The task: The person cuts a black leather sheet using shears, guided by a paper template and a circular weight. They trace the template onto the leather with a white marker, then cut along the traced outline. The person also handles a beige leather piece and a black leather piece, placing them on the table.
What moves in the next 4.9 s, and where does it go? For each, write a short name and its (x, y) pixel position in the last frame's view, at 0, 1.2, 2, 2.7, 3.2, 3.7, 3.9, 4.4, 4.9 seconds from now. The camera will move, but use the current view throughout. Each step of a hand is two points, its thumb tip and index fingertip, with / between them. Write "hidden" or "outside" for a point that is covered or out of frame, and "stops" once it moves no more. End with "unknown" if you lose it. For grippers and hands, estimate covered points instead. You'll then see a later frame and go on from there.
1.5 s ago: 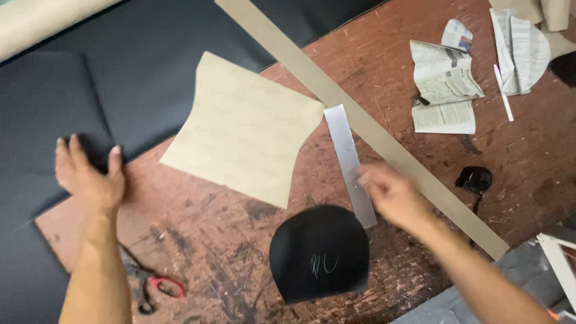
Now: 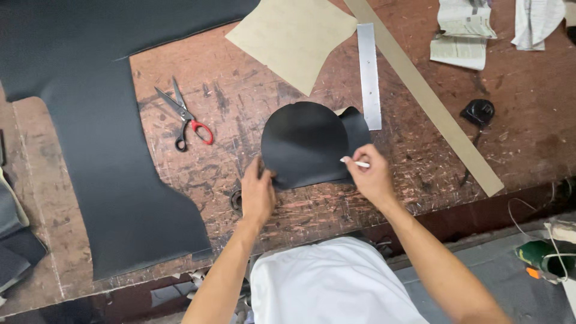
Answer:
white marker pencil: (356, 163) (365, 166) (341, 161) (446, 140) (562, 64) (462, 16) (354, 107) (324, 184) (258, 230)
rounded black leather piece: (306, 145) (332, 141) (332, 141) (331, 147) (315, 161) (317, 161) (326, 149) stops
rounded newspaper template: (537, 22) (537, 22) (537, 22) (537, 22) (537, 22) outside (302, 118) (286, 221) (236, 249)
left hand: (271, 180)/(272, 168) (303, 161)/(290, 133) (312, 172)/(303, 138) (304, 164)/(292, 141) (285, 145)/(274, 124) (282, 137)/(267, 120) (311, 155)/(290, 108) (267, 201)/(258, 193) (198, 235)/(194, 231)
right hand: (346, 158)/(355, 158) (356, 155)/(350, 149) (330, 164)/(327, 160) (445, 126)/(442, 116) (537, 53)/(557, 45) (438, 25)/(446, 13) (331, 142)/(330, 132) (298, 200)/(299, 191) (257, 239)/(258, 227)

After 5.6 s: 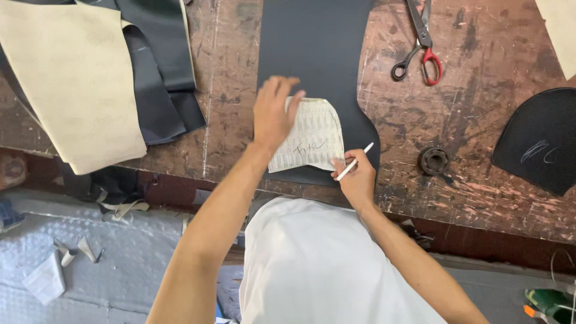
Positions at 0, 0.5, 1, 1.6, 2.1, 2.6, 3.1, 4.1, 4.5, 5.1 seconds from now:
left hand: (303, 98)/(299, 86) (312, 168)/(307, 140) (312, 171)/(306, 144) (285, 149)/(278, 120) (269, 175)/(276, 120) (264, 177)/(275, 122) (262, 176)/(274, 121) (260, 177)/(270, 121) (267, 162)/(250, 147) (247, 181)/(245, 176)
right hand: (332, 160)/(342, 157) (334, 165)/(350, 157) (328, 180)/(331, 150) (326, 180)/(330, 149) (330, 181)/(332, 147) (333, 179)/(334, 146) stops

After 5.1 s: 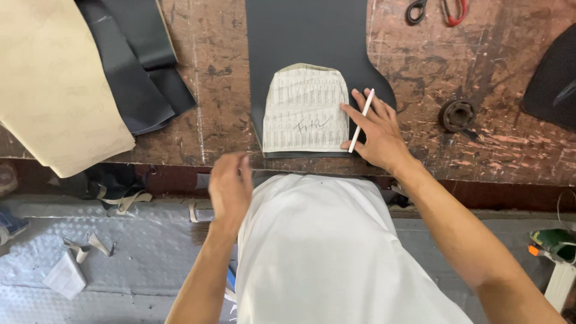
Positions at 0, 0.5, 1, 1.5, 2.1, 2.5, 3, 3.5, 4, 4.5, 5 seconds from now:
white marker pencil: (362, 121) (361, 121) (361, 120) (359, 120) (359, 119) (359, 118) (358, 118) (359, 118) (359, 118) (466, 125) (432, 121)
circular metal weight: (456, 115) (456, 115) (456, 115) (456, 115) (456, 115) (456, 115) (456, 115) (456, 115) (456, 115) (453, 116) (412, 116)
left hand: (251, 162)/(248, 157) (279, 138)/(251, 108) (283, 150)/(285, 116) (270, 150)/(281, 111) (263, 151)/(280, 109) stops
right hand: (343, 149)/(343, 106) (343, 149)/(343, 106) (344, 149)/(343, 106) (342, 149)/(341, 103) (343, 149)/(341, 103) (343, 148)/(342, 101) (342, 149)/(342, 101) (342, 148)/(341, 100) (342, 148)/(342, 100) (420, 127)/(459, 101) (396, 131)/(419, 101)

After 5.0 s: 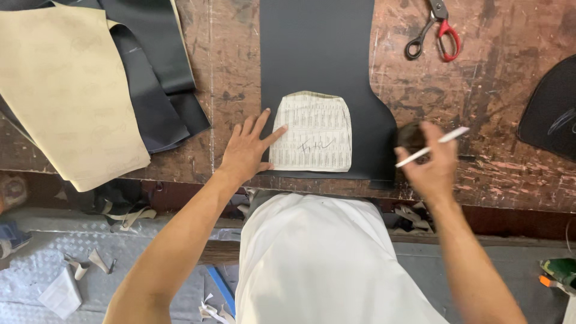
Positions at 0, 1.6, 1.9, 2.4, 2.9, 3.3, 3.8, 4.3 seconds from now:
white marker pencil: (432, 147) hidden (303, 120) (329, 87) (508, 79) (508, 89) stops
circular metal weight: (413, 141) (334, 153) stops
flat dark bar weight: hidden hidden (303, 134) (304, 105) stops
red and black handled shears: (436, 20) (436, 20) (436, 20) (436, 20) (436, 20) (435, 15) (439, 28) (443, 76)
left hand: (269, 170)/(286, 129) (285, 173)/(291, 121) (284, 173)/(290, 121) (276, 171)/(283, 119) (265, 169)/(278, 134) (331, 169)/(301, 147) (339, 166)/(302, 142) (343, 166)/(311, 137)

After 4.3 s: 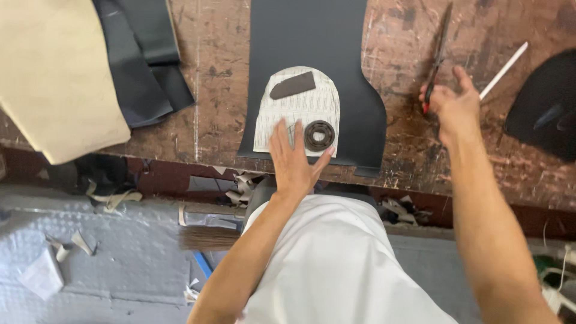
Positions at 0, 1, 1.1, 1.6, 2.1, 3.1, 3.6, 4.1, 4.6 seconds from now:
red and black handled shears: (436, 65) (336, 207) (335, 207) (334, 207) (335, 194) (342, 174) (346, 163) (351, 155) (356, 143)
left hand: (330, 152)/(300, 121) (325, 161)/(332, 103) (326, 161)/(332, 104) (326, 162)/(331, 104) (325, 163)/(331, 104) (327, 164)/(333, 104) (328, 165)/(333, 106) (339, 140)/(332, 99) (338, 122)/(332, 88)
right hand: (421, 93)/(456, 59) (316, 235)/(324, 226) (315, 234)/(324, 226) (313, 230)/(323, 225) (314, 218)/(324, 214) (323, 197)/(332, 193) (328, 189)/(336, 183) (335, 183)/(342, 177) (346, 174)/(352, 167)

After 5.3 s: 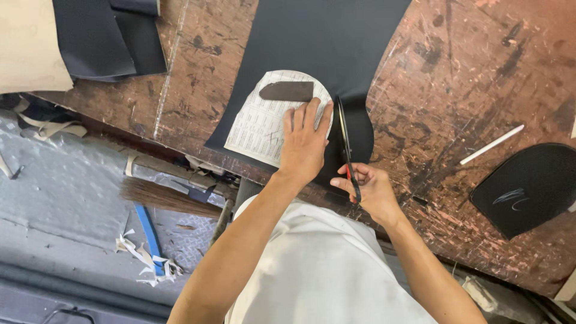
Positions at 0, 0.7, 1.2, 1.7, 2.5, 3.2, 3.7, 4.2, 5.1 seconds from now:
red and black handled shears: (347, 149) (356, 136) (362, 126) (364, 115) (371, 96) (367, 80) (371, 63) (363, 48) (350, 27)
left hand: (325, 142)/(329, 103) (325, 142)/(330, 104) (326, 120)/(310, 87) (328, 119)/(303, 77) (332, 119)/(295, 78) (335, 120)/(293, 76) (337, 118)/(294, 75) (338, 117)/(285, 77) (341, 117)/(281, 84)
right hand: (334, 183)/(339, 174) (351, 172)/(356, 163) (363, 164)/(367, 152) (370, 153)/(374, 141) (388, 131)/(387, 115) (385, 111)/(386, 97) (391, 92)/(393, 75) (393, 75)/(391, 55) (390, 40)/(376, 24)

